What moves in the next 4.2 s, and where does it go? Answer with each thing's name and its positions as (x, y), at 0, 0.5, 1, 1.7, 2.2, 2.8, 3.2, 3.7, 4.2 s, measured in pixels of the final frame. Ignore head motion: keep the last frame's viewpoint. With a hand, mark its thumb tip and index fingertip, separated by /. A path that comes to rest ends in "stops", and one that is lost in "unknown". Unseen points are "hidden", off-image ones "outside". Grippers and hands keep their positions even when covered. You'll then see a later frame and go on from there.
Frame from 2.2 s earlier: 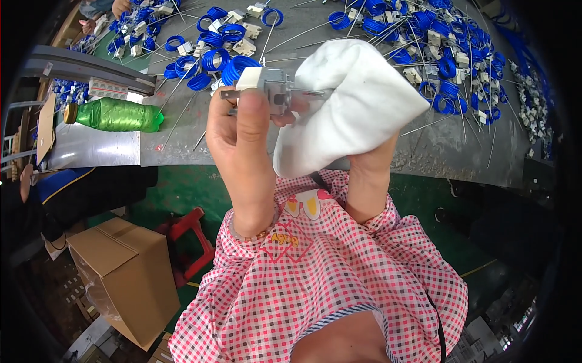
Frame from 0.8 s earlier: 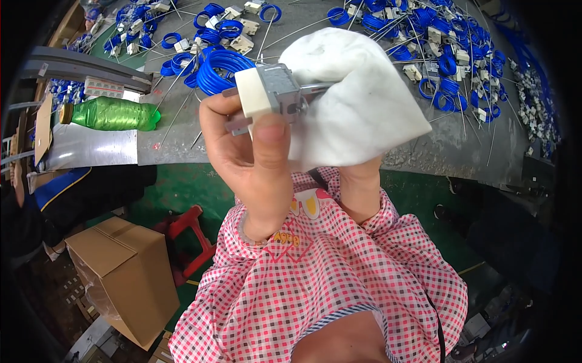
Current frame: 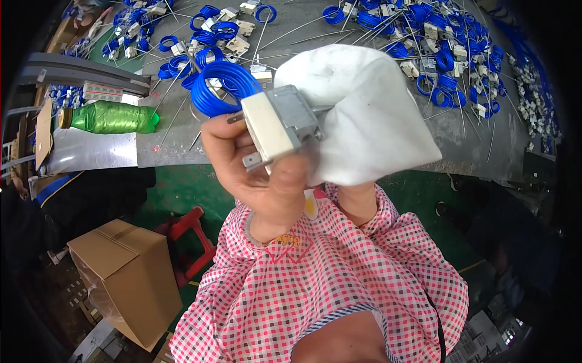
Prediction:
white cloth: (364, 113) (350, 86) (325, 91) (336, 91) (358, 75) (407, 88) (409, 87) (407, 87) (405, 90)
green plastic bottle: (109, 118) (109, 118) (109, 118) (109, 118) (97, 129) (281, 108) (284, 105) (285, 100) (267, 84)
thermostat with blue coil: (276, 122) (158, 26) hidden hidden hidden hidden hidden hidden hidden
left hand: (294, 166)/(227, 119) (188, 23)/(153, 31) (216, 48)/(198, 33) (132, 107)/(90, 135) (143, 130)/(106, 125) (242, 141)/(233, 94) (225, 137)/(228, 83) (217, 134)/(225, 73) (211, 126)/(211, 67)
right hand: (304, 123)/(339, 78) (400, 77)/(367, 50) (389, 82)/(342, 57) (398, 88)/(356, 64) (411, 86)/(378, 52) (450, 124)/(421, 71) (446, 121)/(420, 71) (443, 116)/(419, 71) (450, 119)/(419, 72)

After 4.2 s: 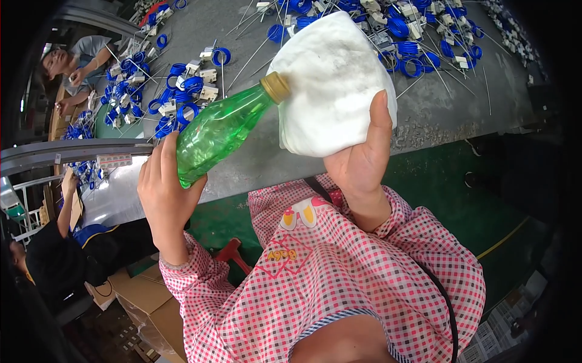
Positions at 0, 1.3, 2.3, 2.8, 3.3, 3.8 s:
white cloth: (333, 85) hidden (331, 86) (304, 88) (357, 63) (390, 65)
green plastic bottle: (226, 127) (238, 145) (222, 117) (237, 161) (122, 218) (122, 180)
left hand: (197, 173)/(175, 132) (201, 188)/(183, 143) (189, 167)/(167, 125) (235, 190)/(201, 168) (148, 197)/(125, 211) (144, 167)/(127, 174)

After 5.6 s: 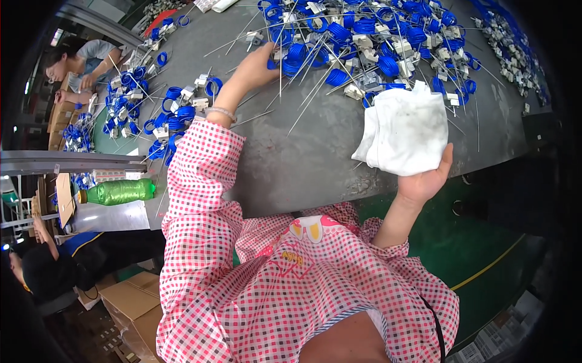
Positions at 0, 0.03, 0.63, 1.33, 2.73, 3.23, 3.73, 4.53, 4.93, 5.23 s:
white cloth: hidden hidden hidden (372, 127) (304, 155) (311, 160) (295, 152) (295, 153) (296, 159) (321, 154)
thermostat with blue coil: (276, 54) (277, 53) (274, 92) (156, 123) (266, 147) (228, 129) (252, 139) (246, 125) (235, 124) (239, 135)
left hand: (279, 70)/(277, 44) (279, 69)/(276, 43) (270, 103)/(277, 76) (159, 129)/(138, 97) (281, 165)/(239, 137) (225, 149)/(207, 115) (261, 159)/(228, 125) (258, 146)/(230, 120) (239, 143)/(215, 115) (235, 160)/(218, 115)

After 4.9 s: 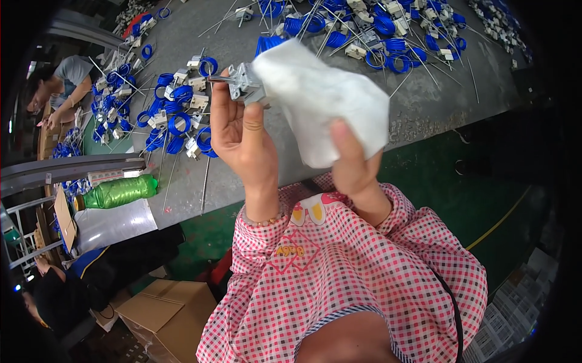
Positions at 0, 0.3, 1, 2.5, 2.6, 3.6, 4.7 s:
white cloth: (327, 102) (352, 94) (342, 117) (330, 96) (329, 98) (321, 102) (351, 88)
thermostat with blue coil: (246, 83) (256, 89) (236, 80) (267, 98) (264, 98) (247, 94) (256, 105)
left hand: (254, 101)/(220, 79) (257, 113)/(227, 75) (237, 102)/(203, 77) (290, 109)/(254, 87) (287, 107)/(251, 85) (271, 102)/(236, 82) (252, 123)/(238, 84)
right hand: (337, 128)/(329, 85) (371, 108)/(362, 69) (371, 132)/(349, 94) (309, 124)/(307, 92) (309, 126)/(307, 94) (308, 134)/(312, 97) (374, 104)/(359, 62)

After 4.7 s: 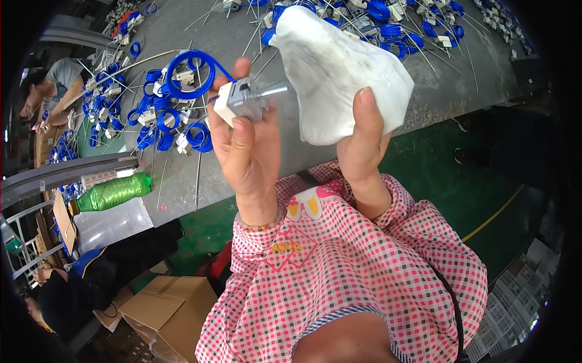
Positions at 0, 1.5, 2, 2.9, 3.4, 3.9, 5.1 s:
white cloth: (340, 77) (306, 104) (316, 105) (409, 81) (403, 80) (397, 80) (322, 71)
thermostat with blue coil: (238, 101) (257, 147) (254, 156) (140, 98) hidden hidden hidden
thermostat with blue coil: hidden hidden hidden hidden (259, 27) (280, 50) (248, 120)
left hand: (234, 120)/(219, 79) (277, 164)/(266, 172) (280, 177)/(261, 181) (140, 108)/(141, 88) (261, 33)/(253, 24) (291, 60)/(277, 40) (261, 135)/(226, 93)
right hand: (365, 94)/(348, 49) (297, 147)/(286, 113) (288, 145)/(281, 124) (445, 86)/(432, 60) unknown

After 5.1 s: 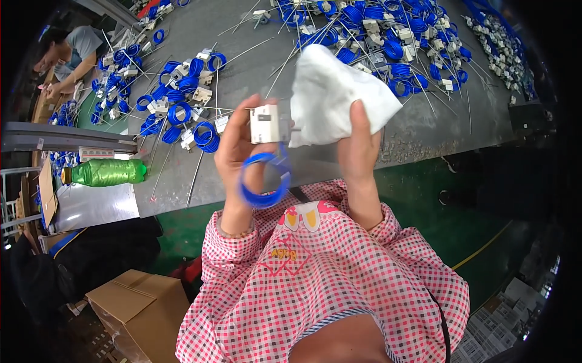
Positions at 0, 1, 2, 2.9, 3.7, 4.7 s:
white cloth: (338, 95) (340, 96) (338, 108) (340, 98) (371, 105) (360, 114)
thermostat with blue coil: (267, 124) (277, 112) (279, 107) (291, 103) (287, 94) (279, 93)
left hand: (278, 141)/(252, 95) (290, 126)/(263, 87) (293, 128)/(256, 90) (272, 122)/(299, 103) (265, 104)/(292, 93) (284, 108)/(274, 100)
right hand: (361, 103)/(357, 80) (364, 109)/(348, 81) (367, 103)/(350, 83) (331, 123)/(332, 95) (393, 121)/(392, 91) (364, 129)/(377, 95)

